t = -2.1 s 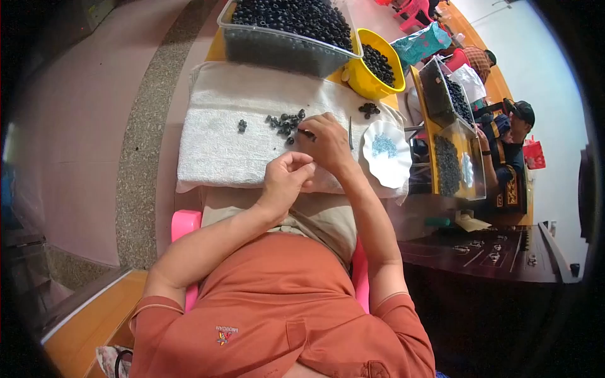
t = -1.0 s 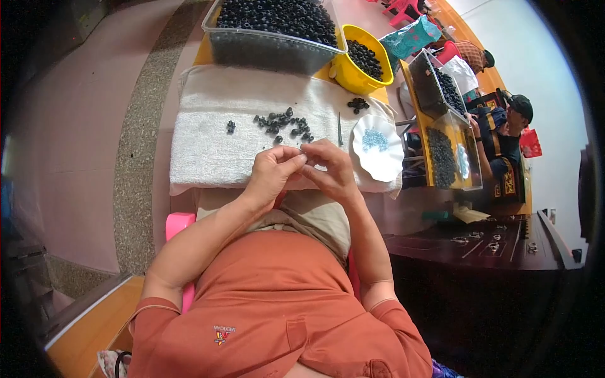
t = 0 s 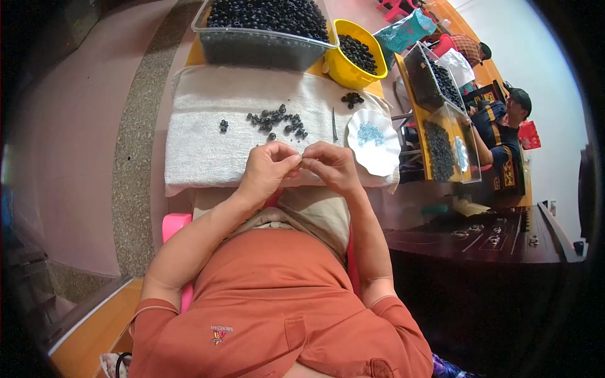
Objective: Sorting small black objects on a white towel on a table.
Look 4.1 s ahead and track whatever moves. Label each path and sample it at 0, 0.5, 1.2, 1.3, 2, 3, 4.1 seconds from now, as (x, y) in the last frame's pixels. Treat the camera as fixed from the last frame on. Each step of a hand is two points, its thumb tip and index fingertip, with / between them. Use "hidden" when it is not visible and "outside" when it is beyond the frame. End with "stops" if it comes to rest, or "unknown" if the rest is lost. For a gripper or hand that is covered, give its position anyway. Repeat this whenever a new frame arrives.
tiny black plastic cap: hidden hidden (308, 160) (306, 158) (301, 152) (305, 145) (305, 145)
right hand: (305, 164)/(305, 160) (307, 165)/(306, 161) (316, 163)/(315, 160) (316, 162)/(315, 159) (309, 157)/(304, 147) (365, 150)/(366, 143) (370, 153)/(368, 146)

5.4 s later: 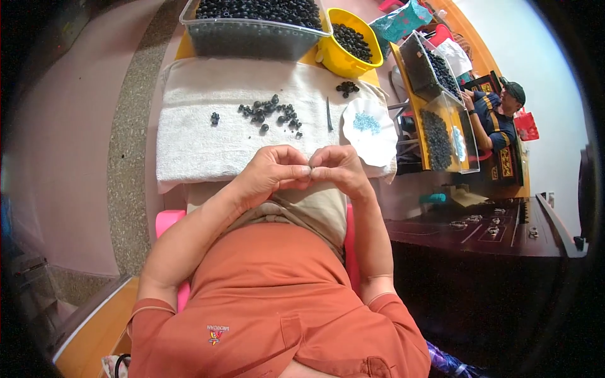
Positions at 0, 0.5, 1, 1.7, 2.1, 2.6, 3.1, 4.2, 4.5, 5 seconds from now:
tiny black plastic cap: (299, 135) (299, 135) (299, 134) (304, 136) (307, 137) (303, 143) (301, 151) hidden hidden hidden
left hand: (306, 169)/(306, 165) (297, 154)/(295, 153) (297, 153)/(295, 150) (295, 151)/(292, 147) (294, 150)/(290, 147) (294, 150)/(290, 148) (298, 156)/(295, 153) (294, 152)/(294, 147) (292, 150)/(290, 145) (290, 149)/(290, 146)
right hand: (313, 172)/(314, 167) (304, 163)/(305, 158) (308, 139)/(305, 129) (311, 140)/(308, 132) (313, 141)/(309, 135) (306, 149)/(307, 143) (306, 158)/(304, 152) (296, 162)/(301, 146) (294, 159)/(300, 144) (293, 157)/(297, 144)

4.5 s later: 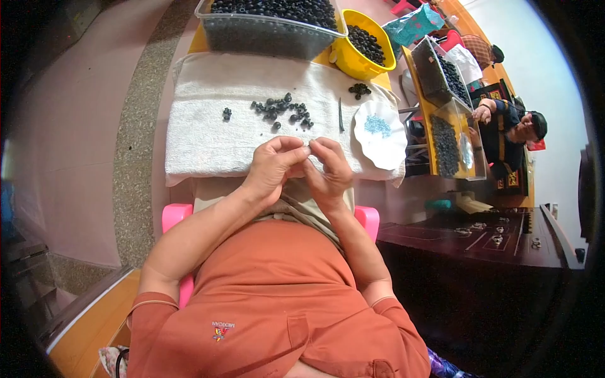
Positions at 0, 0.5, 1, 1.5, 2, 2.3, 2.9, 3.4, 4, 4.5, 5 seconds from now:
small black plastic part: hidden hidden hidden hidden hidden hidden (304, 122) (306, 144) (311, 146) hidden hidden
left hand: (304, 149)/(302, 144) (302, 148)/(302, 145) (301, 148)/(301, 145) (307, 152)/(306, 150) (310, 155)/(308, 152) (311, 157)/(310, 154) (309, 155)/(308, 151) stops
right hand: (305, 158)/(312, 143) (304, 156)/(309, 143) (303, 155)/(311, 142) (317, 152)/(322, 141) (380, 64)/(384, 56) (319, 108)/(320, 101) (303, 127)/(298, 116) (307, 152)/(310, 142) (309, 158)/(310, 146) (307, 159)/(309, 148) (305, 161)/(309, 148)

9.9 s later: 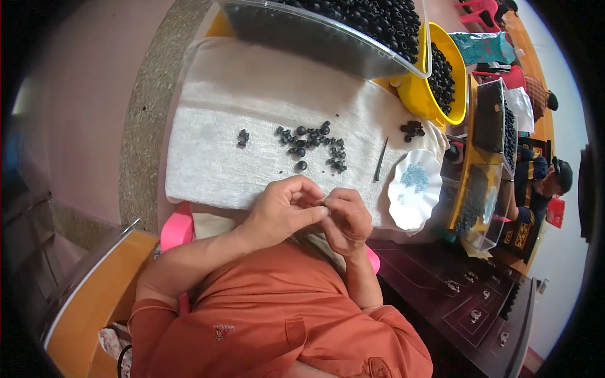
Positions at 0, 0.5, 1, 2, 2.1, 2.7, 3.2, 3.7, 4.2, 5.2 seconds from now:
small black plastic part: (324, 201) (323, 199) (328, 202) (324, 195) (324, 194) (321, 189) (326, 204) (332, 210) (332, 209) (336, 218)
left hand: (322, 211)/(321, 200) (320, 206)/(322, 197) (321, 205)/(324, 198) (319, 196)/(320, 188) (319, 196)/(320, 188) (317, 192)/(318, 184) (323, 205)/(324, 199) (324, 209)/(326, 203) (327, 210)/(327, 204) (332, 217)/(331, 211)
right hand: (320, 212)/(326, 199) (321, 212)/(329, 198) (331, 208)/(333, 203) (331, 208)/(334, 207) (332, 207)/(335, 206) (348, 189)/(350, 180) (330, 213)/(334, 206) (349, 224)/(350, 217) (411, 196)/(409, 194) (364, 219)/(361, 214)

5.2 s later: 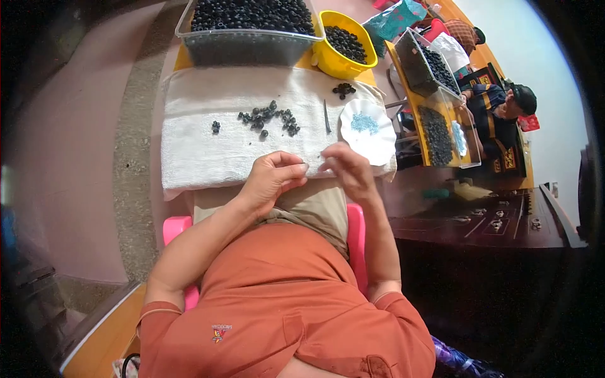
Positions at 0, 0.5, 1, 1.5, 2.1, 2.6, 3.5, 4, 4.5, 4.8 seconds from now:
left hand: (302, 166)/(300, 163) (305, 170)/(303, 166) (303, 167)/(302, 163) (296, 158)/(294, 155) stops
right hand: (330, 160)/(325, 156) (314, 164)/(311, 167) (311, 163)/(305, 164) (310, 152)/(308, 140) (302, 136)/(303, 132) (302, 142)/(301, 135) (313, 141)/(309, 132) (309, 142)/(310, 139) (309, 144)/(307, 140) (312, 139)/(307, 135)

